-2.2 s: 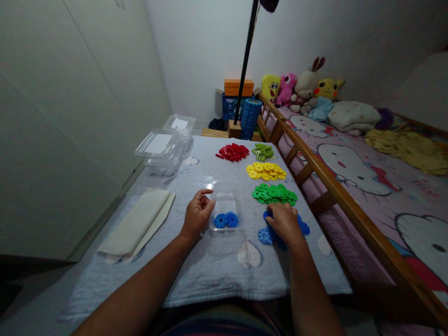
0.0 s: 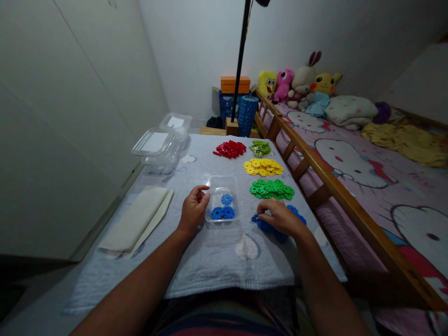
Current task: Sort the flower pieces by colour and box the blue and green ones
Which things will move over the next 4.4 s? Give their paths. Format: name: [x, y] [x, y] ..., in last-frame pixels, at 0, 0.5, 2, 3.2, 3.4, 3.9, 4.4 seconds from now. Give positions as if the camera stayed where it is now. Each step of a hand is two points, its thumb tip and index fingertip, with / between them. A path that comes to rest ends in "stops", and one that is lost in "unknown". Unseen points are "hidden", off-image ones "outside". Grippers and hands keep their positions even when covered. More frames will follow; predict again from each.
blue flower piece: [256, 218] [226, 195] [218, 198] [217, 201] stops
blue flower piece: hidden hidden hidden [263, 223] [252, 210] [225, 200] [227, 200]
right hand: [261, 215]/[259, 216] [228, 191]/[225, 194] [221, 193]/[219, 194] [265, 221]/[263, 222] [253, 206]/[252, 208] [226, 194]/[224, 197] [269, 214]/[265, 209]

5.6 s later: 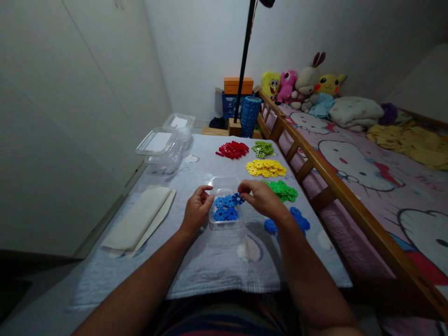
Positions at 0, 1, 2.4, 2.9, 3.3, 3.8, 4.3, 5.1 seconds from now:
blue flower piece: hidden hidden hidden hidden [301, 219] [288, 214] [223, 197] [221, 200]
right hand: [243, 196]/[240, 197] [298, 211]/[296, 211] [229, 194]/[227, 198] [278, 199]/[274, 197] [301, 224]/[296, 217] [289, 211]/[289, 210] [226, 191]/[223, 192] [289, 210]/[285, 207]

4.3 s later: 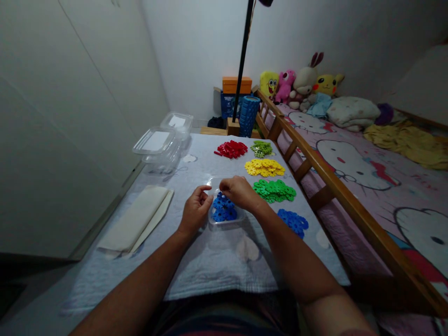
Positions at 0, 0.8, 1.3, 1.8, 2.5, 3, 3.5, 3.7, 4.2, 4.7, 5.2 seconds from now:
blue flower piece: hidden hidden [295, 222] [291, 218] [226, 200] [229, 200] hidden hidden hidden hidden hidden
blue flower piece: hidden hidden hidden hidden hidden hidden [292, 221] [285, 216] [230, 203] [229, 202] hidden
right hand: [225, 191]/[221, 192] [287, 209]/[284, 207] [295, 225]/[292, 217] [295, 218]/[294, 217] [228, 196]/[224, 197] [271, 193]/[267, 193] [291, 222]/[291, 219] [288, 214]/[288, 214] [232, 200]/[228, 202] [279, 202]/[275, 200] [271, 226]/[268, 219]

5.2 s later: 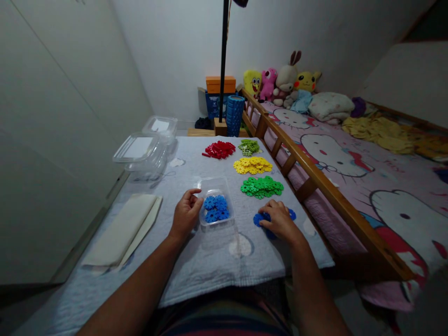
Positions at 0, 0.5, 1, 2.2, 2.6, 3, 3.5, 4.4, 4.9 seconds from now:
blue flower piece: [265, 218] [264, 214] [226, 206] hidden hidden hidden hidden hidden hidden
blue flower piece: hidden hidden hidden [273, 210] [252, 203] [219, 207] hidden hidden hidden
blue flower piece: hidden hidden hidden hidden hidden hidden [261, 218] [218, 194] [216, 193]
right hand: [261, 221]/[258, 215] [263, 216]/[260, 214] [229, 202]/[227, 203] [274, 213]/[272, 209] [255, 200]/[254, 201] [225, 207]/[221, 208] [263, 216]/[259, 211] [221, 190]/[218, 191] [244, 185]/[240, 185]

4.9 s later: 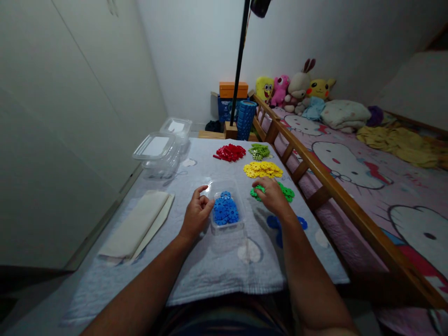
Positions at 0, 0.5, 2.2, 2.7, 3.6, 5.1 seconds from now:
blue flower piece: hidden [272, 220] [220, 196] [220, 196] [220, 196] hidden
blue flower piece: hidden hidden hidden hidden [262, 219] [226, 194]
right hand: [255, 190]/[251, 189] [274, 221]/[271, 217] [289, 216]/[285, 213] [286, 217]/[282, 211] [260, 221]/[259, 211] [247, 188]/[243, 184]

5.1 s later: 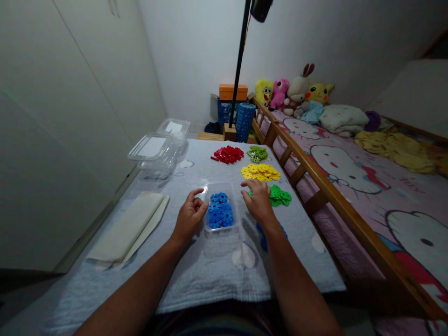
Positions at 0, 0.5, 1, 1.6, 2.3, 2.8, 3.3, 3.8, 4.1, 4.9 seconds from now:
blue flower piece: hidden [271, 222] [274, 224] [218, 197] [216, 198] hidden hidden hidden hidden hidden
blue flower piece: hidden hidden hidden hidden hidden [273, 222] [278, 226] [273, 219] [234, 201] [224, 198]
right hand: [244, 191]/[240, 187] [269, 226]/[267, 216] [275, 227]/[275, 226] [222, 194]/[219, 192] [270, 217]/[268, 213] [272, 226]/[269, 219] [277, 229]/[275, 220] [276, 217]/[275, 216] [237, 200]/[237, 199] [267, 222]/[266, 216]

